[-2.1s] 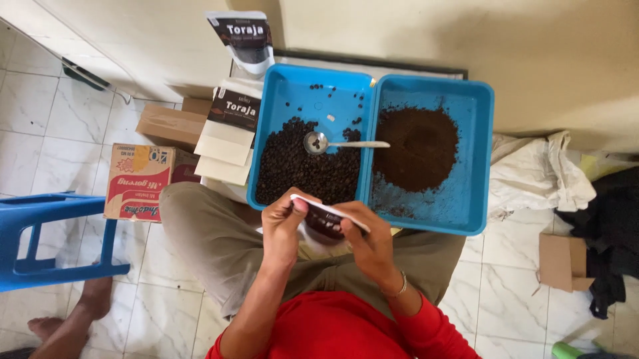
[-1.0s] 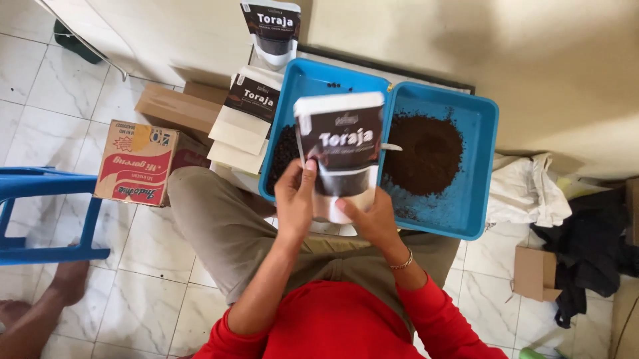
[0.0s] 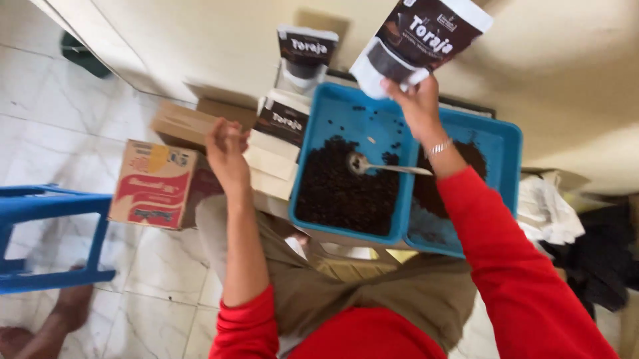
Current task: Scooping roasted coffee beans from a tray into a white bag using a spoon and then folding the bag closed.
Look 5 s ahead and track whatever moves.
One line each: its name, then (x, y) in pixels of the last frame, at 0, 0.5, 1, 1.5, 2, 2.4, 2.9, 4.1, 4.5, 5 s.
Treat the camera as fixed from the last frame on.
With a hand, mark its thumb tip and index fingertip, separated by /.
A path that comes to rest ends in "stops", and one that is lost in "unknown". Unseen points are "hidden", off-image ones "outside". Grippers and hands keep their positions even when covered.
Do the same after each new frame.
filled Toraja coffee pouch: (417, 42) (361, 51) (362, 58) stops
white Toraja pouch with brown label: (277, 138) (277, 138) (277, 138) (280, 134) (352, 190) (388, 228) (404, 230) (408, 237) (400, 257) (393, 259)
left hand: (230, 129)/(224, 120) (247, 128)/(237, 119) (273, 145)/(246, 132) (254, 141)/(247, 139) (313, 202)/(309, 199) (350, 220)/(348, 213) (376, 209)/(380, 216) (390, 224)/(396, 228) (394, 223)/(399, 231) (393, 229)/(397, 235)
right hand: (379, 82)/(393, 60) (356, 62)/(366, 51) (390, 153)/(392, 144) (430, 228)/(427, 222) (399, 217)/(400, 198) (417, 213)/(415, 212) (442, 233)/(425, 219) (434, 233)/(420, 229) (429, 247)/(398, 235) (417, 253)/(396, 250)

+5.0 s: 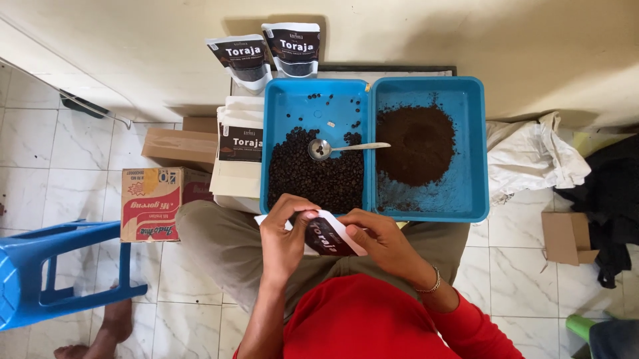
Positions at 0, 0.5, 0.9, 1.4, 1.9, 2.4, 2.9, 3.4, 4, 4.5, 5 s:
white Toraja pouch with brown label: (319, 234) (322, 238) (314, 238) (339, 191) (331, 193) (301, 185) (289, 189) (311, 180) (295, 171) (310, 188) (320, 210)
left hand: (314, 208)/(319, 212) (313, 209)/(319, 212) (318, 207)/(322, 211) (346, 220)/(336, 207) (331, 229)/(323, 232) (331, 219)/(326, 225) (324, 211)/(310, 201) (318, 206)/(311, 214) (324, 206)/(317, 215) (336, 241)/(354, 202) (327, 232)/(337, 182)
right hand: (347, 226)/(332, 226) (349, 228)/(328, 231) (340, 238)/(336, 232) (337, 223)/(348, 231) (338, 233)/(342, 237) (334, 212)/(337, 209) (329, 208)/(322, 201) (344, 187)/(342, 188) (332, 216)/(328, 206) (345, 216)/(354, 235) (358, 222)/(348, 219)

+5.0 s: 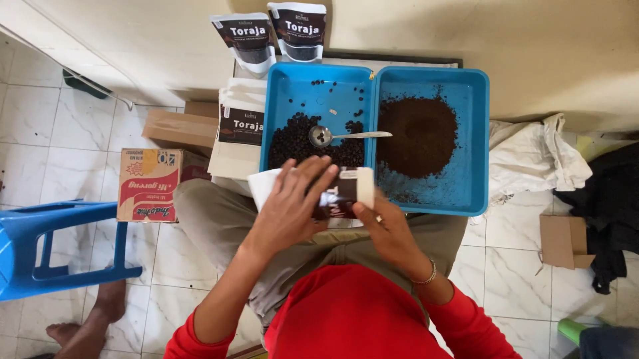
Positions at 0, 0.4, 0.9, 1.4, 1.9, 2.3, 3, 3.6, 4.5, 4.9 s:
white Toraja pouch with brown label: (318, 193) (326, 192) (314, 215) (320, 215) (280, 213) (303, 215) (369, 213) (334, 210) (256, 221) (266, 198)
left hand: (324, 217)/(337, 165) (299, 215)/(294, 162) (321, 260)/(316, 180) (331, 246)/(319, 175) (298, 235)/(271, 182) (321, 243)/(288, 185) (357, 265)/(343, 192) (346, 244)/(318, 170) (260, 218)/(228, 183) (282, 214)/(253, 172)
right hand: (356, 206)/(345, 204) (365, 196)/(369, 201) (337, 231)/(336, 219) (335, 230)/(344, 224) (390, 144)/(401, 136) (331, 223)/(347, 172) (365, 207)/(411, 162) (343, 216)/(353, 164) (376, 146)/(378, 140) (377, 148)/(372, 140)

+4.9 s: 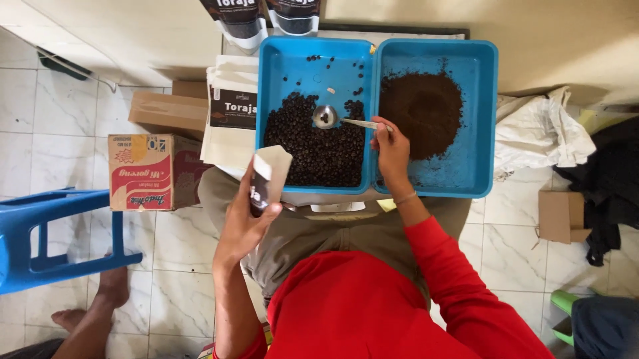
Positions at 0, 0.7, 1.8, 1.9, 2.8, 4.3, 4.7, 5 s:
white Toraja pouch with brown label: (266, 186) (292, 196) (289, 186) (290, 187) (295, 193) (298, 186) (294, 184) (276, 169)
metal spoon: (349, 121) (351, 149) (347, 146) (348, 147) (352, 150) (358, 148) (356, 147) (354, 141)
left hand: (284, 203)/(251, 158) (297, 196)/(295, 168) (268, 165)/(311, 166) (268, 163)/(314, 169) (274, 172)/(317, 173) (270, 164)/(319, 171) (263, 160)/(315, 165) (295, 190)/(271, 141)
right hand: (381, 128)/(375, 120) (374, 166)/(376, 155) (380, 163)/(379, 151) (380, 164)/(380, 151) (383, 165)/(382, 151) (389, 164)/(382, 155) (381, 160)/(380, 155) (376, 160)/(371, 152)

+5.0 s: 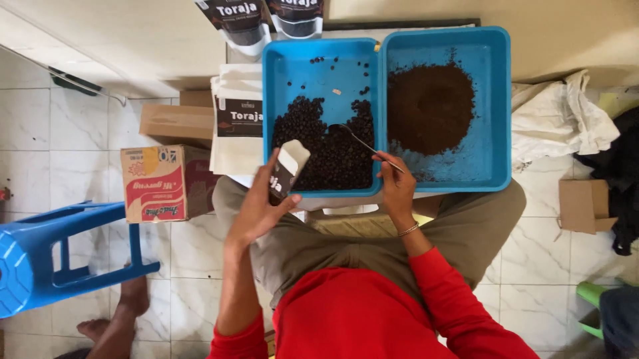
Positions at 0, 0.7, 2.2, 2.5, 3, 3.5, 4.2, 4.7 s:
white Toraja pouch with brown label: (284, 177) (276, 158) stops
metal spoon: (361, 143) (370, 148) (360, 166) (369, 165) (323, 181) (374, 169) (364, 166) (358, 176)
left hand: (304, 198)/(277, 149) (286, 174)/(277, 138) (281, 166)/(276, 145) (282, 163)/(278, 145) (283, 162)/(280, 143) (284, 159)/(278, 143) (283, 160)/(278, 144) (285, 166)/(280, 144)
right hand: (385, 161)/(379, 153) (395, 163)/(387, 156) (378, 185)/(372, 179) (396, 180)/(391, 172) (340, 199)/(332, 190) (388, 188)/(383, 180) (389, 188)/(382, 180) (377, 197)/(371, 188)

